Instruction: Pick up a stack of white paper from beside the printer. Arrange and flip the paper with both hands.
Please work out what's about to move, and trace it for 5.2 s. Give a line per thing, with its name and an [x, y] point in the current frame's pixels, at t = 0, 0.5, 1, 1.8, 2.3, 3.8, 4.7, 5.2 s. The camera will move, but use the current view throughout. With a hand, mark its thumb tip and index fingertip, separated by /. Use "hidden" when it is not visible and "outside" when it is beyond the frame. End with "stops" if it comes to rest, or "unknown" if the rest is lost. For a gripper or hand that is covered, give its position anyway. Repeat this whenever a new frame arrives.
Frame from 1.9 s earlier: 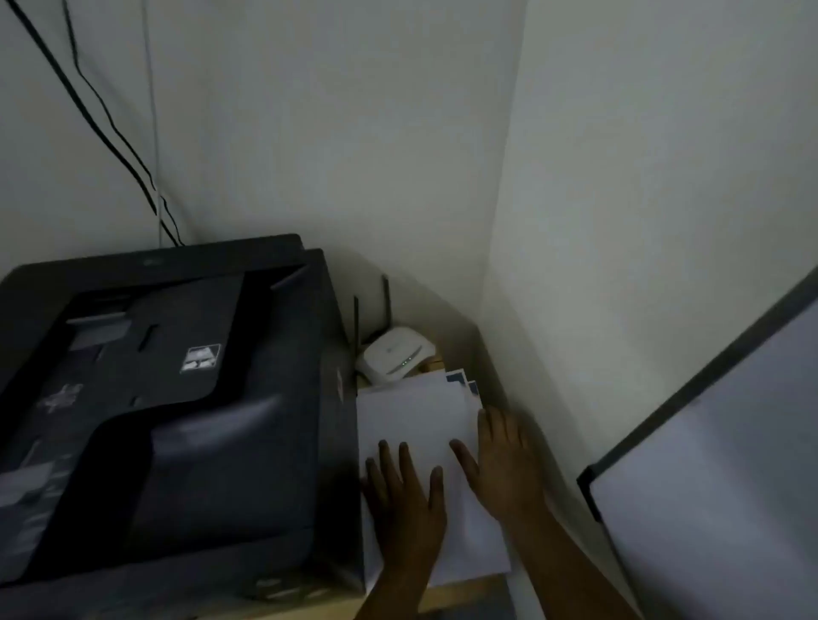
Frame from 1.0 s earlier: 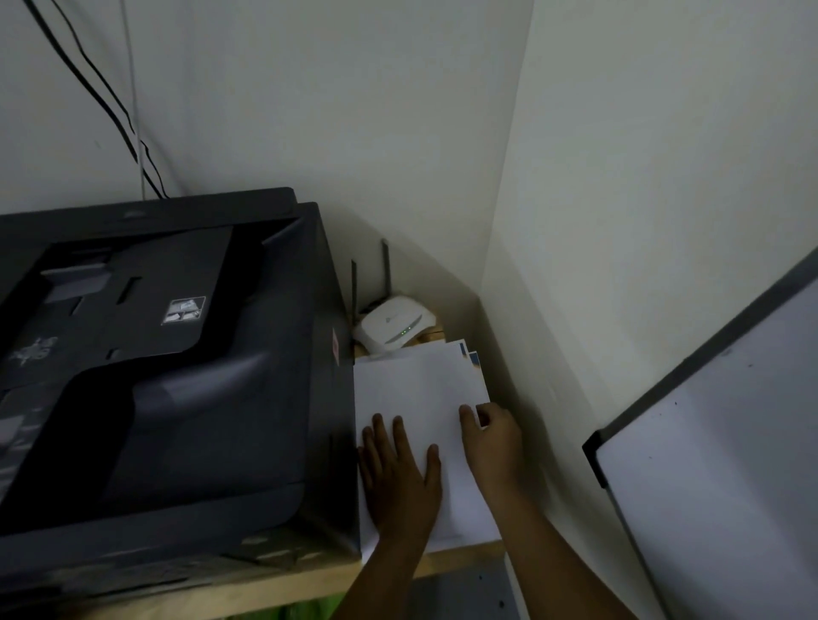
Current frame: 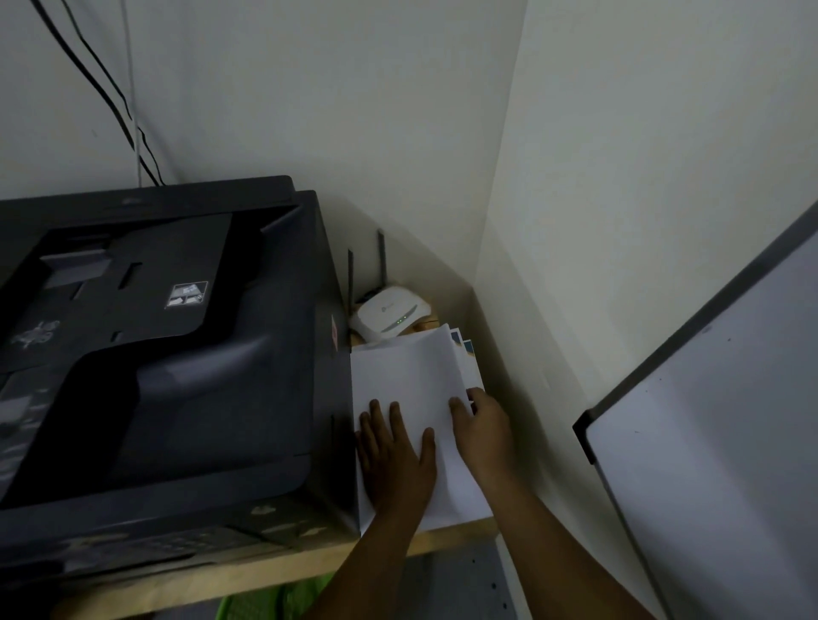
stack of white paper: [413, 424] [412, 416] [440, 343] outside outside outside outside outside
left hand: [431, 432]/[391, 405] [422, 415]/[390, 402] [446, 351]/[411, 353] outside outside outside outside outside
right hand: [454, 396]/[459, 396] [448, 402]/[451, 387] [482, 334]/[480, 320] outside outside outside outside outside

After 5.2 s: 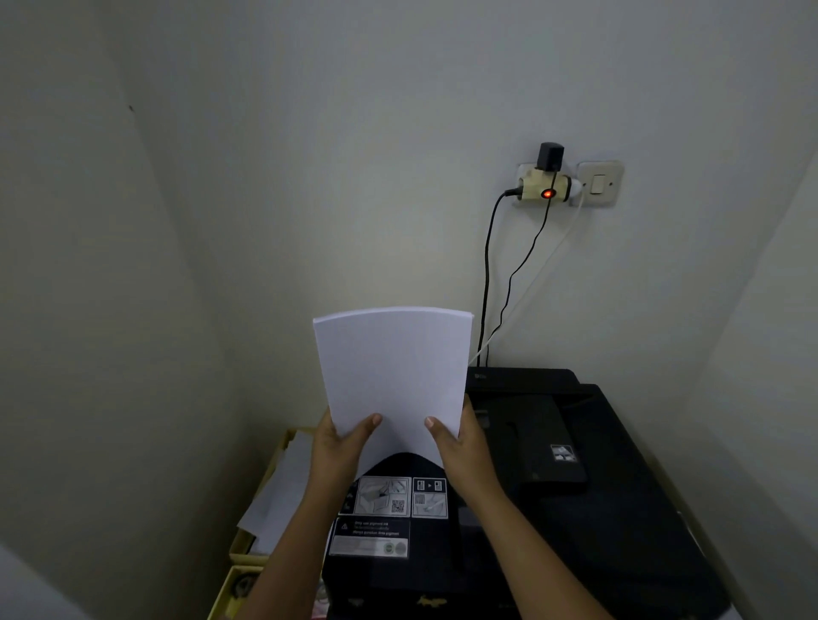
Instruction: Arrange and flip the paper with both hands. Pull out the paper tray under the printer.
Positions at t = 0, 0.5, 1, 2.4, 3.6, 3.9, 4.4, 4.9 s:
stack of white paper: [394, 385] [397, 380] [457, 413] outside outside outside outside outside
left hand: [379, 423]/[366, 404] [385, 419]/[371, 405] [440, 441]/[423, 419] outside outside outside outside outside
right hand: [429, 419]/[442, 386] [434, 422]/[442, 391] [501, 428]/[502, 402] outside outside outside outside outside

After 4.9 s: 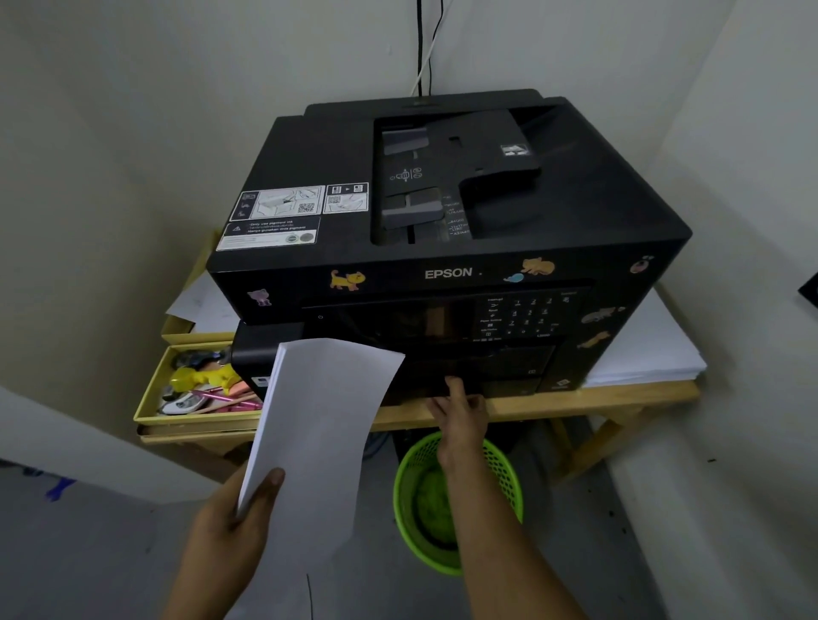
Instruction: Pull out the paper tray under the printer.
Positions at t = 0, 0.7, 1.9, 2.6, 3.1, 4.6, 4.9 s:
stack of white paper: [316, 458] [321, 452] [367, 492] [394, 476] [397, 484] [382, 580] [382, 583]
black printer paper tray: [437, 382] [435, 391] [454, 412] [449, 409] [448, 412] [453, 463] [453, 463]
left hand: [278, 468]/[278, 460] [282, 464]/[279, 449] [330, 495]/[330, 472] [380, 458]/[384, 418] [383, 461]/[387, 422] [383, 547]/[386, 489] [383, 548]/[383, 489]
right hand: [447, 378]/[452, 389] [452, 382]/[476, 392] [495, 419]/[507, 405] [480, 446]/[487, 398] [488, 448]/[488, 414] [503, 536]/[502, 492] [504, 539]/[502, 496]

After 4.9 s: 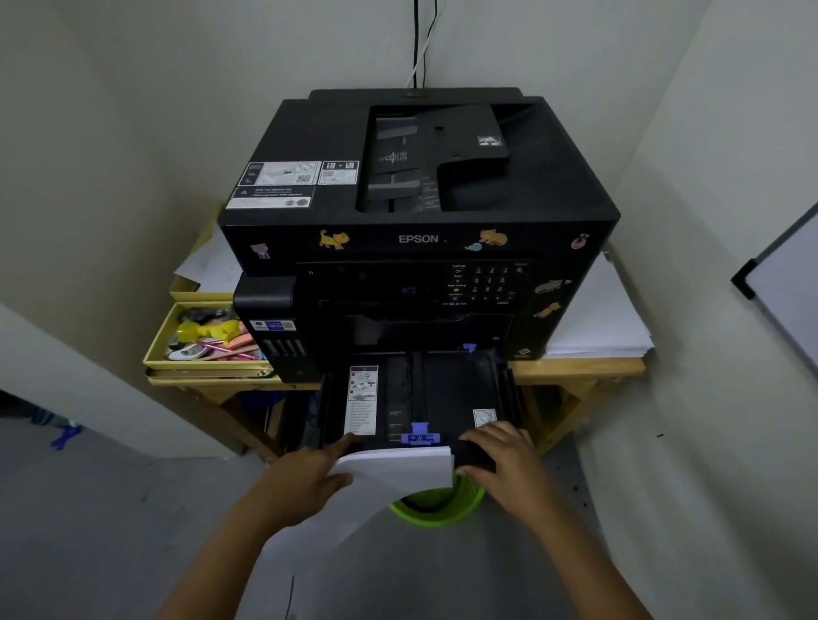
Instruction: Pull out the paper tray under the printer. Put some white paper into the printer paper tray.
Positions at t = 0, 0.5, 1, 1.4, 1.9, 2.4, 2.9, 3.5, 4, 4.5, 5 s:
stack of white paper: [350, 496] [340, 517] [363, 464] [394, 363] [399, 372] [377, 354] [378, 353] [379, 353] [375, 364] [399, 376] [414, 396]
black printer paper tray: [419, 408] [419, 404] [437, 398] hidden hidden hidden hidden hidden hidden hidden hidden
left hand: [353, 469]/[357, 425] [342, 490]/[349, 483] [334, 440]/[344, 426] [350, 357]/[344, 352] [359, 370]/[346, 365] [337, 357]/[321, 354] [338, 355]/[324, 350] [338, 352]/[324, 347] [333, 373]/[324, 370] [357, 383]/[344, 376] [321, 372]/[332, 384]
right hand: [458, 472]/[460, 439] [461, 470]/[464, 432] [496, 386]/[488, 374] [476, 343]/[475, 325] [465, 344]/[479, 330] [447, 325]/[471, 303] [447, 316]/[472, 302] [442, 316]/[461, 296] [436, 330]/[439, 324] [463, 337]/[462, 353] [485, 355]/[472, 345]

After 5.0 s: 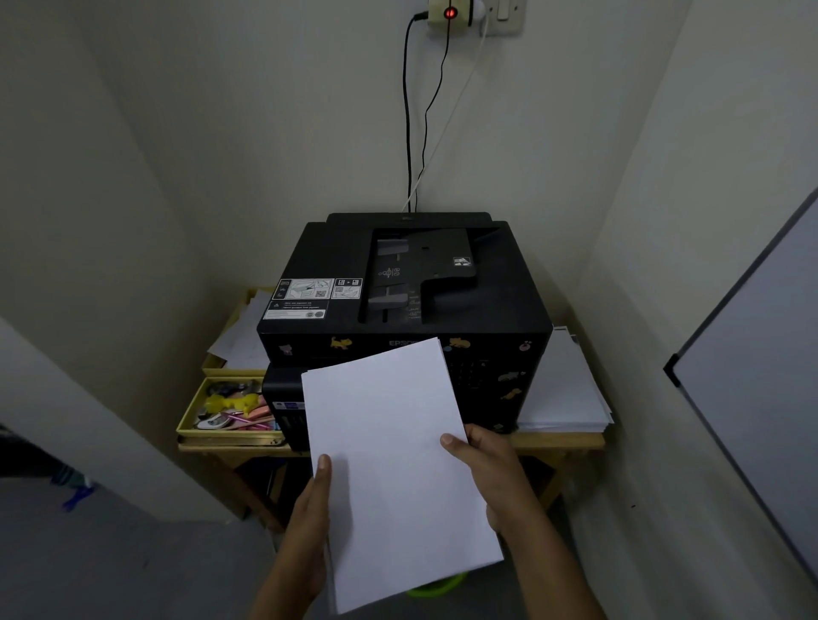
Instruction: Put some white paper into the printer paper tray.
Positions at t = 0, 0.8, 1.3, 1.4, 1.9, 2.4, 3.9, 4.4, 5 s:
stack of white paper: [394, 469] [398, 479] [398, 495] [399, 495] [390, 503] [392, 498] [418, 507] [415, 497] [412, 496]
left hand: [327, 451]/[334, 457] [322, 464]/[351, 460] [317, 474]/[337, 474] [315, 474]/[333, 474] [304, 480]/[328, 483] [322, 482]/[334, 481] [272, 500]/[280, 507] [264, 499]/[271, 505] [257, 502]/[268, 505]
right hand: [446, 439]/[437, 430] [452, 444]/[441, 433] [444, 449]/[433, 437] [441, 450]/[431, 438] [435, 464]/[424, 448] [439, 457]/[437, 437] [454, 492]/[451, 474] [446, 485]/[443, 485] [443, 486]/[440, 485]

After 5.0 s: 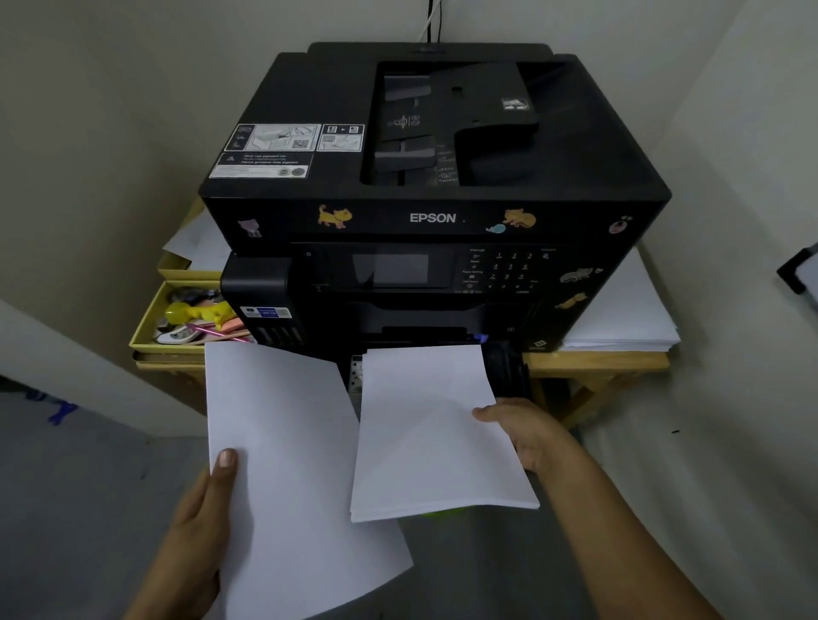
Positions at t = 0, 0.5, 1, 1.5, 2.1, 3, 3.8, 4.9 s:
stack of white paper: [435, 427] [426, 416] [430, 414] [428, 401] [428, 392] [422, 378] stops
thin bunch of white sheets: [295, 481] [284, 477] [285, 474] [284, 471] stops
left hand: [220, 445]/[245, 442] [215, 446]/[239, 438] [206, 443]/[228, 438] [204, 444]/[228, 435] [204, 443]/[227, 437] [203, 439]/[228, 430] [209, 440]/[229, 439] [207, 444]/[221, 439]
right hand: [475, 416]/[470, 414] [467, 409]/[462, 408] [471, 405]/[464, 398] [469, 394]/[464, 393] [468, 368]/[468, 374] [468, 369]/[471, 365] [474, 393]/[490, 372] [450, 426]/[449, 392]

